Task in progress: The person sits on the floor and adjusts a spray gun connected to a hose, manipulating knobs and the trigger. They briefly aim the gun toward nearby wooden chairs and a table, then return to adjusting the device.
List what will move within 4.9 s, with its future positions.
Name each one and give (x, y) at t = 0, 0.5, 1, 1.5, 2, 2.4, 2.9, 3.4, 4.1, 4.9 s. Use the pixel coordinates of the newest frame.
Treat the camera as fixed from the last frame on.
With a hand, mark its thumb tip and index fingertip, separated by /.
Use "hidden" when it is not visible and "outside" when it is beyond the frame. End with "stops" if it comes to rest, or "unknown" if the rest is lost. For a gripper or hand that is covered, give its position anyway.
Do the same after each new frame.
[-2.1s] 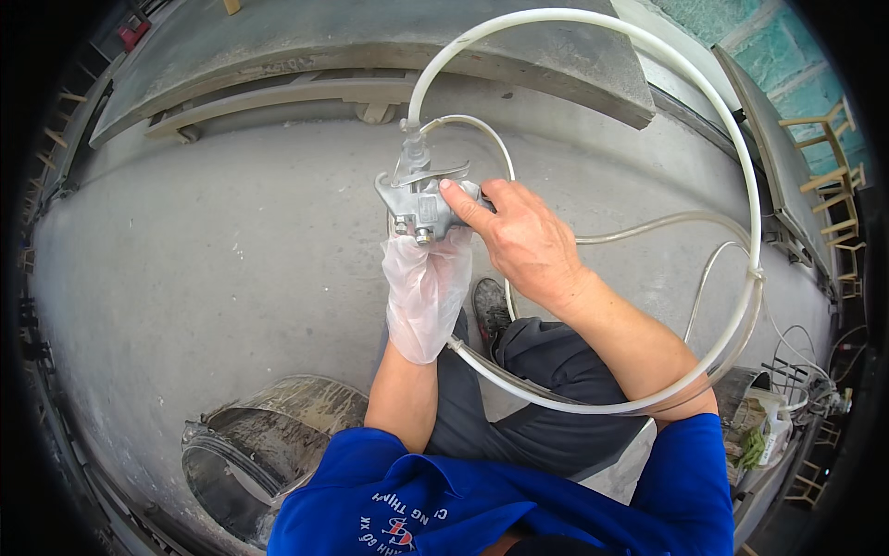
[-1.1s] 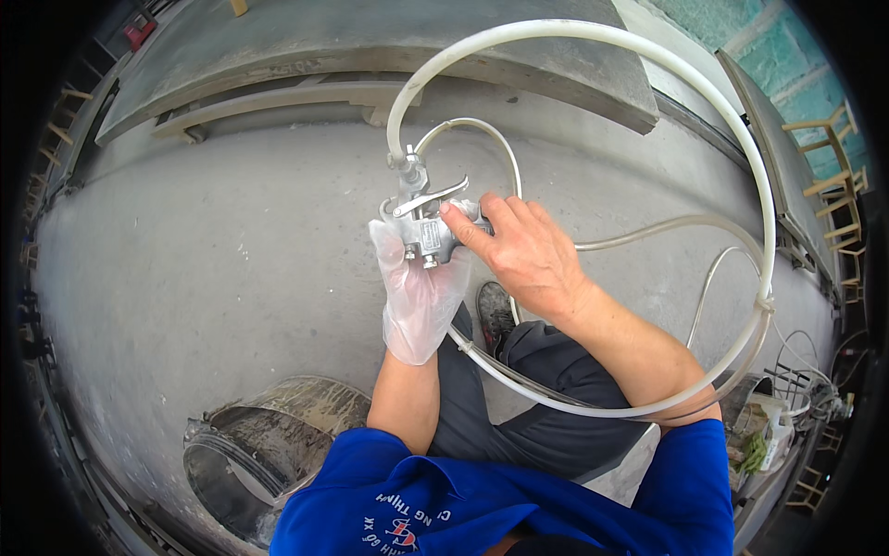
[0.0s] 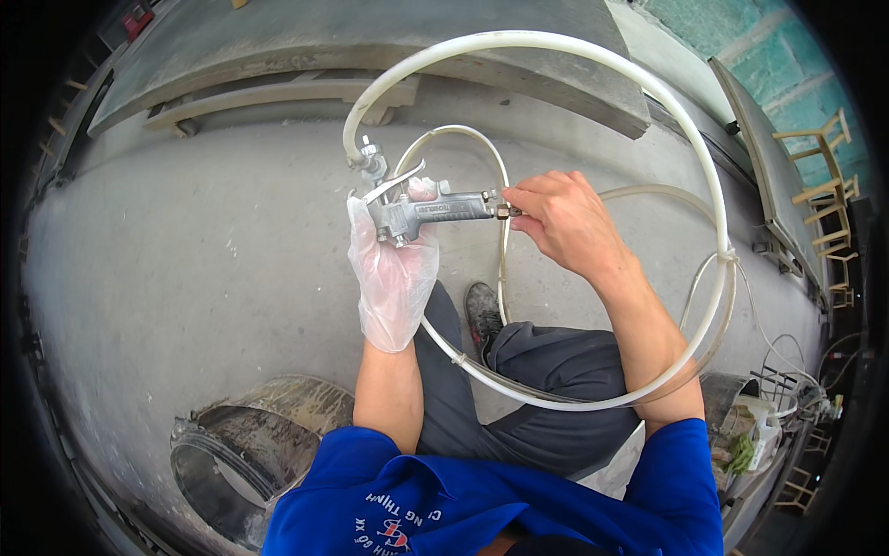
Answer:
metal spray gun with attached hoses: (414, 213) (417, 213) (427, 216) (426, 215) (424, 215) (425, 213) (425, 213) (451, 226) (473, 223) (477, 226)
left hand: (345, 203)/(393, 176) (351, 203)/(397, 179) (369, 207)/(409, 179) (366, 208)/(411, 177) (361, 211)/(405, 179) (368, 206)/(413, 183) (367, 205)/(409, 180) (391, 193)/(435, 178) (427, 188)/(469, 177) (430, 190)/(462, 192)
right hand: (516, 222)/(509, 201) (516, 224)/(518, 211) (528, 223)/(532, 211) (524, 227)/(514, 196) (517, 229)/(518, 207) (518, 232)/(513, 196) (515, 232)/(517, 204) (583, 542)/(551, 543) outside outside

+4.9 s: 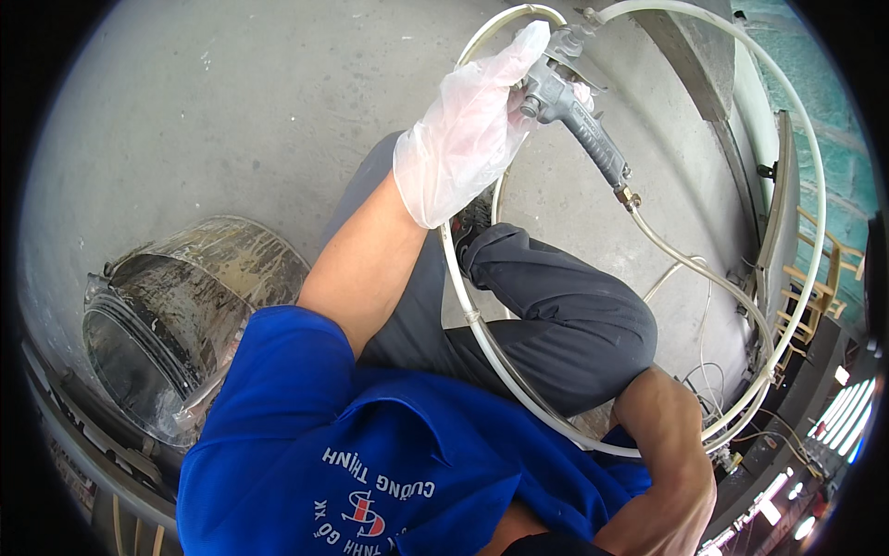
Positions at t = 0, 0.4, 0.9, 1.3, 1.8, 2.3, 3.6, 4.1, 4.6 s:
left hand: (531, 31)/(559, 56) (532, 32)/(564, 53) (524, 29)/(556, 46) (525, 26)/(559, 42) (526, 28)/(559, 43) (525, 30)/(572, 51) (519, 25)/(549, 36) (516, 26)/(551, 38) (505, 20)/(551, 42)

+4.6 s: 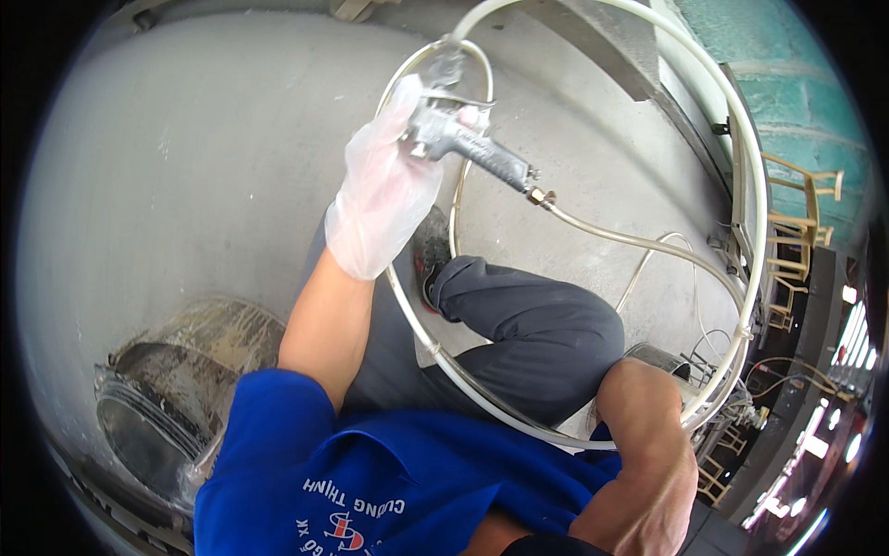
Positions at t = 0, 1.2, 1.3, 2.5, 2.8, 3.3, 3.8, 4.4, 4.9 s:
metal spray gun with attached hoses: (456, 136) (414, 126) (413, 124) (405, 112) (403, 114) (405, 116) (405, 113) stops
left hand: (398, 77)/(448, 82) (363, 84)/(408, 85) (361, 82)/(408, 82) (360, 69)/(399, 84) (360, 68)/(395, 84) (363, 71)/(400, 87) (355, 71)/(400, 82) (344, 76)/(394, 77) (338, 78)/(397, 81)
right hand: outside (673, 508)/(636, 528) (687, 484)/(656, 504) (489, 161)/(466, 128) (487, 167)/(466, 132) (489, 171)/(469, 133) (486, 168)/(472, 127) (488, 156)/(476, 125) (486, 156)/(475, 122)

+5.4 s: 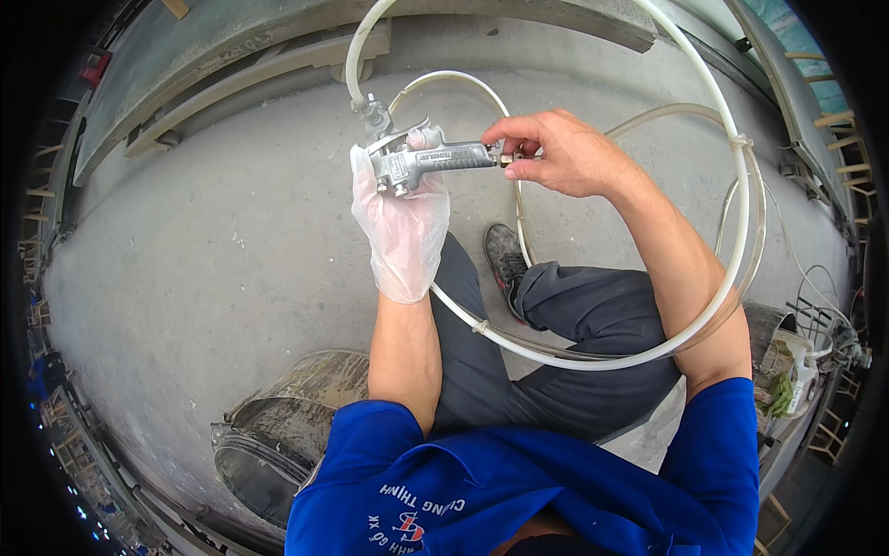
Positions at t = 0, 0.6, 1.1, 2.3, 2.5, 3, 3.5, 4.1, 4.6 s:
right hand: (508, 172)/(487, 142) (507, 174)/(488, 147) (508, 177)/(487, 147) (506, 184)/(486, 152) (506, 188)/(486, 155) (507, 193)/(487, 158) stops

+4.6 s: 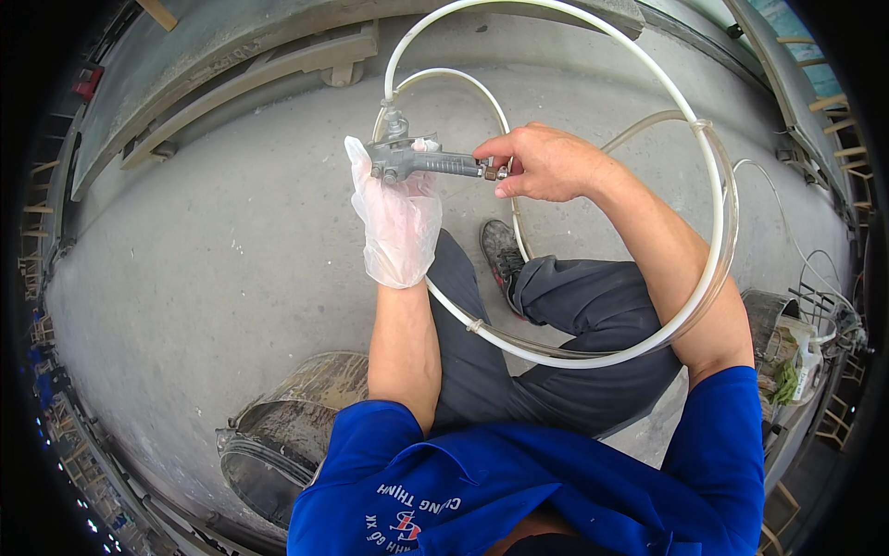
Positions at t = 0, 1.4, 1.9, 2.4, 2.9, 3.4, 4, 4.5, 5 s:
right hand: (497, 194)/(477, 161) (498, 194)/(477, 163) (497, 189)/(474, 156) (494, 187)/(470, 153) (497, 191)/(472, 158) (496, 194)/(474, 164) (494, 187)/(470, 149) (492, 190)/(467, 136) (478, 193)/(467, 149)

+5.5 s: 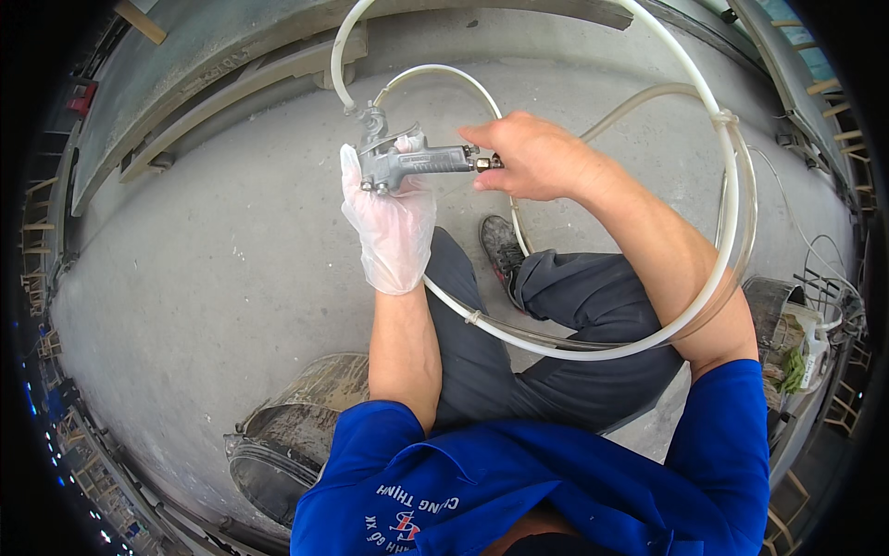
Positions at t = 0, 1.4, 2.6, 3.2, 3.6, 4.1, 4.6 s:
right hand: (482, 186)/(465, 140) (484, 149)/(482, 153) (486, 152)/(491, 152) (482, 148)/(497, 154) (487, 156)/(499, 159) (486, 152)/(491, 153) (483, 153)/(498, 162)

